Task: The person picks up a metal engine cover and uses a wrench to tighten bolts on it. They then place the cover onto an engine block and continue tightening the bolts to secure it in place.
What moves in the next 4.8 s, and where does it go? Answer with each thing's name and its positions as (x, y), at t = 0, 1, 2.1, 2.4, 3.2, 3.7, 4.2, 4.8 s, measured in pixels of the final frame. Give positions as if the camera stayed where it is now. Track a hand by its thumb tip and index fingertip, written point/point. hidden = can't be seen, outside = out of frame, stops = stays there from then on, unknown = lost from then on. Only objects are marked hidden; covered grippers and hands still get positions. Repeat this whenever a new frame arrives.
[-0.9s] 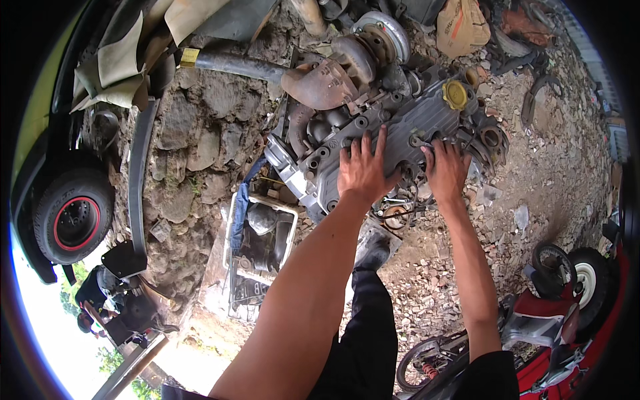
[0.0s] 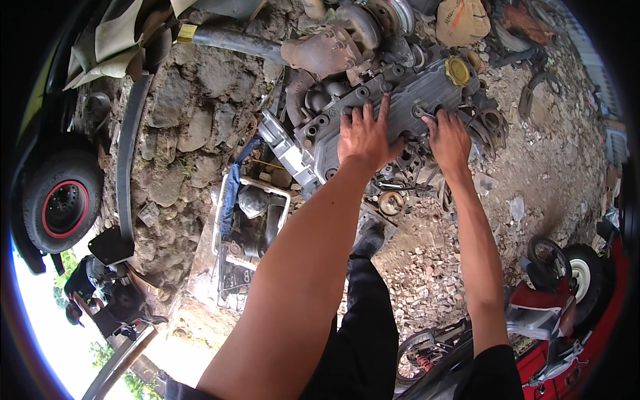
silver open-end wrench: (430, 117) (426, 115) (430, 136) (430, 136) (419, 140) (422, 143) (418, 150) (421, 141)
right hand: (425, 118)/(440, 119) (421, 118)/(437, 121) (435, 148)/(433, 148) (435, 148)/(432, 144) (418, 142)/(409, 152) (421, 147)/(410, 153) (416, 152)/(408, 155) (421, 145)/(413, 149)

